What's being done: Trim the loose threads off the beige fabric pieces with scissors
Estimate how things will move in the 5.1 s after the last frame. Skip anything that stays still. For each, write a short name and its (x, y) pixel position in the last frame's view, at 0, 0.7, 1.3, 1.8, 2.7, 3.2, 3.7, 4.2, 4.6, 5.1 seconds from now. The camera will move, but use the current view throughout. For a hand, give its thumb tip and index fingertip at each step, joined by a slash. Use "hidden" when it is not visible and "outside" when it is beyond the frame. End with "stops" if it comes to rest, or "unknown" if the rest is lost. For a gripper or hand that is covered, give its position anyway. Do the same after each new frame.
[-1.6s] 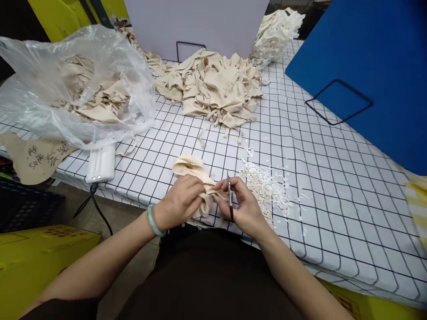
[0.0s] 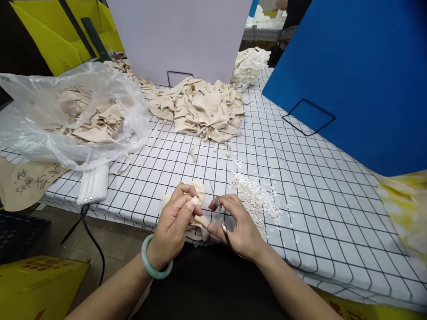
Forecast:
metal scissors with copper handles: (222, 215) (224, 224) (225, 223) (243, 228) (228, 65) (214, 184) (212, 203) stops
beige fabric piece: (191, 206) (184, 200) (184, 200) (187, 201) (205, 88) (203, 102) stops
bunch of beige fabric pieces: (90, 117) (90, 117) (90, 117) (90, 117) (90, 117) (90, 117) (90, 117) (98, 133) (66, 114) (92, 146)
left hand: (190, 200)/(199, 217) (211, 208)/(216, 226) (213, 212)/(222, 227) (236, 215)/(239, 230) (195, 115)/(197, 91) (215, 179)/(218, 187) (146, 159)/(147, 159) (86, 131)/(80, 128) (47, 101)/(43, 96) (78, 137)/(84, 126)
right hand: (204, 224)/(212, 213) (210, 238)/(231, 238) (213, 233)/(234, 240) (235, 229)/(250, 244) (218, 97)/(224, 87) (220, 197)/(220, 194) (160, 139)/(159, 140) (104, 123)/(106, 117) (58, 104)/(56, 98) (88, 136)/(88, 127)

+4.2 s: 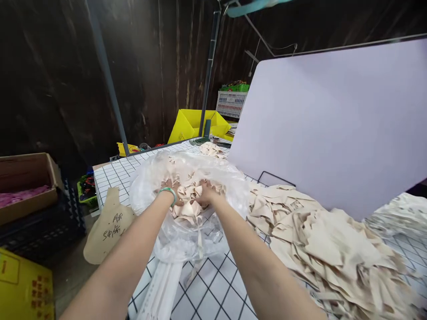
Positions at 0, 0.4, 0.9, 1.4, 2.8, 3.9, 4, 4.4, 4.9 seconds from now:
bunch of beige fabric pieces: (189, 199) (186, 186) (225, 275) outside (212, 279) stops
left hand: (182, 194)/(179, 188) (183, 173)/(182, 168) (212, 259)/(221, 246) outside unknown
right hand: (197, 192)/(200, 186) (188, 178)/(188, 172) (234, 283)/(227, 252) outside unknown

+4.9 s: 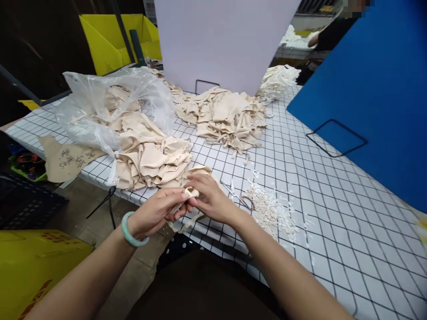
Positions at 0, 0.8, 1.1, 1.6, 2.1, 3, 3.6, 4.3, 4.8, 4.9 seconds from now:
metal scissors with copper handles: (243, 201) (237, 195) (275, 195) (271, 204) (299, 205) (284, 195) (282, 217) (283, 216) (290, 224) (293, 225)
beige fabric piece: (192, 191) (188, 179) (205, 186) (220, 190) (232, 187) (237, 197) (231, 190) stops
left hand: (190, 192)/(193, 205) (166, 156)/(169, 166) (232, 195)/(237, 206) (254, 200)/(257, 212) (254, 202)/(256, 218) (248, 179)/(257, 195) (260, 204)/(261, 221) (261, 209)/(266, 224) (269, 214)/(271, 229) (272, 217)/(274, 232)
right hand: (191, 196)/(180, 187) (248, 203)/(242, 204) (264, 200)/(261, 199) (267, 218)/(261, 206) (251, 215)/(257, 204) (239, 203)/(241, 201) (251, 233)/(270, 242) (251, 231)/(268, 242) (259, 230)/(276, 250) (264, 231)/(282, 253)

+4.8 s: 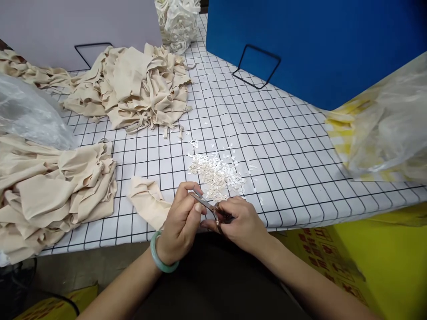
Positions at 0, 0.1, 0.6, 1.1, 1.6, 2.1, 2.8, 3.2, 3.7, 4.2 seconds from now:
metal scissors with copper handles: (213, 209) (216, 207) (208, 171) (155, 172) (163, 200) (159, 214) (195, 215) (196, 214) (196, 216) (216, 215)
beige fabric piece: (149, 202) (150, 201) (132, 204) (154, 196) (146, 193) (147, 201) (130, 218) (131, 217) (132, 217) (147, 214)
left hand: (198, 202)/(204, 217) (203, 203)/(209, 217) (54, 176)/(64, 199) (94, 202)/(93, 204) (137, 220)/(141, 226) (118, 218)/(138, 224) (166, 212)/(178, 225) (172, 212)/(183, 225) (175, 215)/(185, 226) (201, 212)/(209, 224)
right hand: (200, 218)/(224, 223) (205, 216)/(230, 223) (186, 183)/(199, 174) (156, 183)/(155, 180) (153, 211)/(155, 204) (129, 231)/(149, 225) (182, 237)/(205, 230) (182, 237)/(208, 230) (182, 236)/(210, 231) (204, 222)/(229, 230)

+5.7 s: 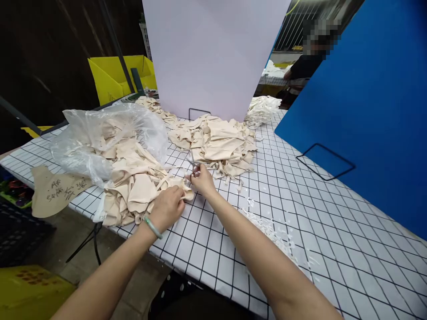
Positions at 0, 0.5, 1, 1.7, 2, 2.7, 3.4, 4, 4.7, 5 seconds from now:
metal scissors with copper handles: (195, 167) (238, 163) (260, 239) (241, 245) (236, 271) (249, 275) (247, 279) (253, 281) (298, 276) (286, 261)
beige fabric piece: (179, 189) (180, 188) (198, 228) (201, 240) (199, 242) (198, 234) (209, 238) (210, 237) (215, 244) (219, 251)
left hand: (180, 197)/(184, 197) (189, 206)/(190, 211) (233, 258)/(219, 270) (205, 263)/(203, 272) (209, 262)/(214, 278) (224, 249)/(231, 271) (239, 263)/(244, 286) (247, 267)/(251, 288) (270, 306)/(283, 312) (200, 234)/(211, 216)
right hand: (188, 175)/(194, 170) (215, 169)/(225, 170) (232, 245)/(237, 238) (221, 249)/(225, 248) (221, 286)/(225, 268) (229, 287)/(243, 287) (233, 297)/(264, 311) (239, 292)/(271, 313) (273, 279)/(269, 269) (256, 260)/(266, 258)

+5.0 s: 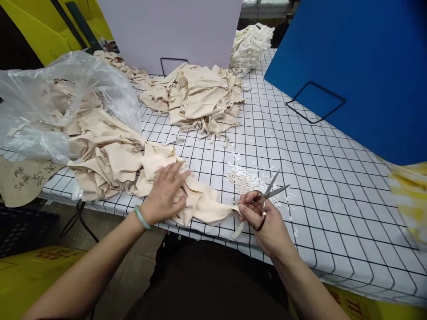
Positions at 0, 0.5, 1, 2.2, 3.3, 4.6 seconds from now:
metal scissors with copper handles: (264, 198) (273, 192) (308, 190) (217, 175) (224, 178) (220, 205)
bunch of beige fabric pieces: (107, 156) (96, 144) (98, 152) stops
beige fabric piece: (202, 204) (195, 195) (203, 184) (191, 173) (191, 186) (197, 190)
left hand: (185, 193)/(193, 175) (156, 156)/(159, 146) (160, 144)/(163, 139) (172, 166)/(177, 166) (171, 205)/(171, 210) (194, 187)/(202, 205)
right hand: (236, 203)/(246, 201) (243, 200)/(254, 198) (263, 210)/(274, 204) (196, 185)/(206, 183) (203, 183)/(213, 181) (198, 216)/(211, 210)

